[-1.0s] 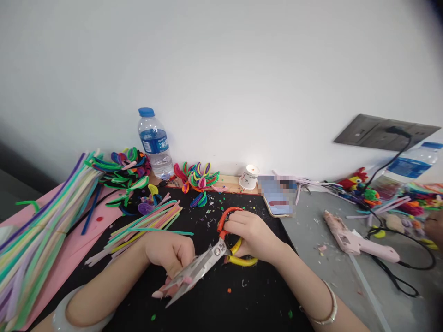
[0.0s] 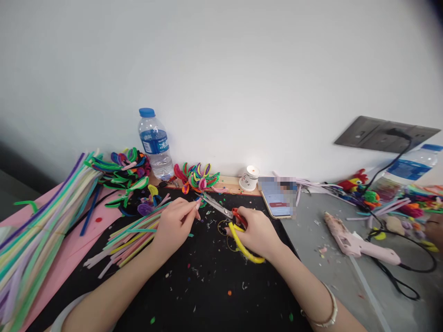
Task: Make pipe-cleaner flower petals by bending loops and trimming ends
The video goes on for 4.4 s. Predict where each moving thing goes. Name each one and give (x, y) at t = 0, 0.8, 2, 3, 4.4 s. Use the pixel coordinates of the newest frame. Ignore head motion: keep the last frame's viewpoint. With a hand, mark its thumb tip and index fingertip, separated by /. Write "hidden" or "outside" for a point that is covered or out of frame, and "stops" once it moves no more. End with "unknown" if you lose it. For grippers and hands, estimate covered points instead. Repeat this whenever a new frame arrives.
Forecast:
red and yellow handled scissors: (232, 216) (225, 224) (228, 228) (231, 216) (243, 203)
pink pipe-cleaner petal: (199, 203) (200, 202) (192, 226) (200, 206) (206, 217)
left hand: (197, 207)/(199, 219) (197, 211)/(197, 221) (201, 216)/(193, 233) (201, 207)/(199, 223) (205, 207)/(209, 211)
right hand: (228, 229)/(243, 226) (221, 238)/(236, 237) (227, 243)/(244, 239) (228, 234)/(237, 222) (247, 212)/(250, 207)

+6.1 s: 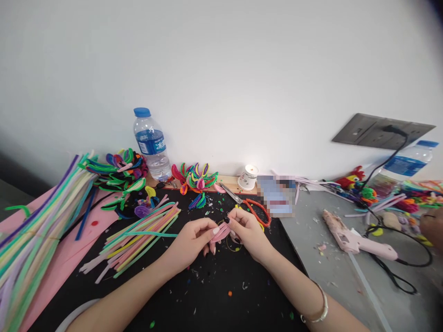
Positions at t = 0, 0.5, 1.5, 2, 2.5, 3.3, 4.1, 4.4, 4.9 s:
pink pipe-cleaner petal: (221, 231) (222, 230) (227, 226) (228, 224) (218, 228) (216, 225) (213, 189) stops
left hand: (221, 228)/(220, 238) (222, 231)/(220, 240) (226, 236)/(218, 254) (221, 229)/(217, 249) (214, 230)/(206, 249) (209, 228)/(198, 243) (176, 211)/(169, 217) (177, 210)/(171, 217) (178, 207)/(171, 215)
right hand: (226, 219)/(231, 226) (225, 220)/(231, 225) (221, 226)/(227, 243) (223, 223)/(227, 242) (225, 221)/(226, 239) (226, 220)/(229, 231) (234, 210)/(229, 209) (234, 211)/(228, 215) (234, 212)/(228, 218)

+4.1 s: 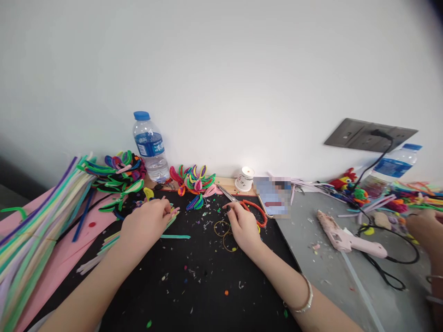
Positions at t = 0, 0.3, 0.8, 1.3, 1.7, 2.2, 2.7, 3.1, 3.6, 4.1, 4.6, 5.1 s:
pink pipe cleaner: hidden hidden hidden (181, 191) (212, 223) (211, 224) (210, 219) (217, 204) (224, 194) (193, 264) (196, 280) (192, 284)
pink pipe cleaner: hidden hidden hidden (182, 193) (213, 224) (212, 226) (211, 222) (218, 208) (222, 200) (196, 267) (199, 282) (196, 286)
teal pipe cleaner: (166, 237) (166, 237) (166, 237) (177, 227) (190, 262) (191, 262) (206, 241) (204, 223) (172, 213) (174, 216) stops
left hand: (173, 212)/(166, 218) (175, 211)/(168, 218) (175, 208)/(169, 216) (172, 199)/(180, 191) (201, 229)/(215, 220) (206, 227)/(211, 224) (204, 224)/(197, 234) (195, 214)/(188, 225) (159, 197)/(153, 200) (212, 238)/(205, 252) (218, 241)/(207, 254) (217, 246)/(205, 258)
right hand: (231, 210)/(225, 210) (231, 211)/(224, 216) (231, 212)/(224, 219) (231, 213)/(225, 219) (222, 225)/(218, 221) (222, 223)/(218, 227) (229, 215)/(228, 219) (246, 200)/(247, 206) (250, 197)/(250, 203) (218, 227)/(219, 231) (216, 231)/(212, 226) (219, 230)/(225, 239)

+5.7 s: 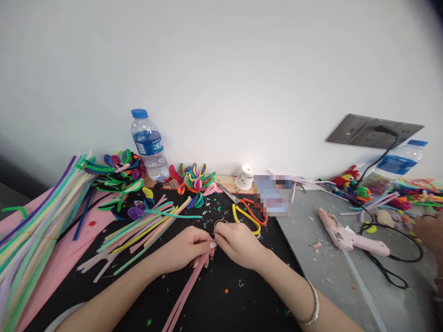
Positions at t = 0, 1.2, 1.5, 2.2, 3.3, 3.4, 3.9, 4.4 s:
red and yellow handled scissors: (237, 202) (237, 202) (237, 202) (239, 199) (225, 215) stops
pink pipe cleaner: (186, 289) (180, 290) (183, 282) (190, 250) (164, 271) stops
pink pipe cleaner: (189, 291) (183, 293) (186, 285) (193, 252) (166, 273) stops
left hand: (216, 244)/(211, 257) (218, 251)/(209, 267) (216, 237)/(210, 252) (204, 213)/(205, 224) (197, 212)/(191, 229) stops
right hand: (217, 235)/(219, 242) (218, 236)/(222, 244) (231, 215)/(230, 222) (239, 209)/(245, 209) (229, 227)/(232, 213) (229, 227)/(231, 213) (230, 227)/(232, 215) (233, 225)/(234, 216)

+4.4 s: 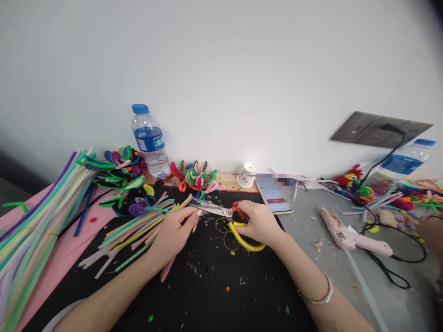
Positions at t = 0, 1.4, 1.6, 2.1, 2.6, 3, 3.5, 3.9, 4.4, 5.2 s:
red and yellow handled scissors: (228, 213) (239, 200) stops
pink pipe cleaner: (165, 271) (210, 250) (215, 246) (212, 227) (206, 218) (208, 230) (211, 241) (209, 247) (211, 247) (214, 224)
pink pipe cleaner: (167, 273) (213, 250) (219, 246) (225, 230) (205, 261) stops
left hand: (199, 211)/(191, 228) (212, 218)/(213, 230) (211, 216)/(212, 226) (206, 213)/(205, 219) (199, 206)/(199, 213) (209, 220)/(208, 235) (210, 227)/(202, 242) (210, 231)/(203, 247) (209, 236)/(203, 251) (213, 233)/(207, 232)
right hand: (235, 223)/(236, 214) (234, 211)/(232, 214) (213, 241)/(219, 249) (220, 223)/(226, 234) (217, 231)/(217, 221) (216, 227)/(218, 230) (220, 220)/(220, 228) (217, 226)/(220, 227) (215, 229)/(220, 228) (226, 215)/(231, 221)

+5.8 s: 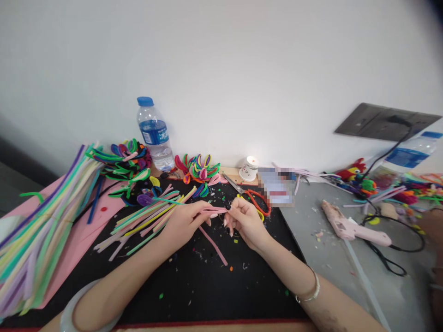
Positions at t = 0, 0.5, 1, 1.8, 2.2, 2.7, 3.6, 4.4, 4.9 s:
pink pipe cleaner: (215, 211) (208, 208) (186, 187) (199, 194) hidden hidden hidden hidden hidden
pink pipe cleaner: (211, 241) (211, 241) (204, 212) (213, 208) (215, 211) (215, 226) (218, 237) (220, 210) (222, 212)
left hand: (210, 211)/(216, 213) (208, 202)/(207, 208) (185, 185)/(191, 192) (204, 197)/(213, 194) (210, 204)/(214, 217) (216, 224)/(208, 241) (216, 233)/(212, 245) (212, 217)/(209, 225) (212, 215)/(207, 219)
right hand: (229, 206)/(234, 214) (220, 216)/(223, 222) (223, 225)/(219, 224) (223, 213)/(219, 212) (222, 217)/(221, 210) (223, 215)/(223, 217) (221, 218)/(220, 221) (234, 201)/(236, 207) (234, 201)/(237, 207)

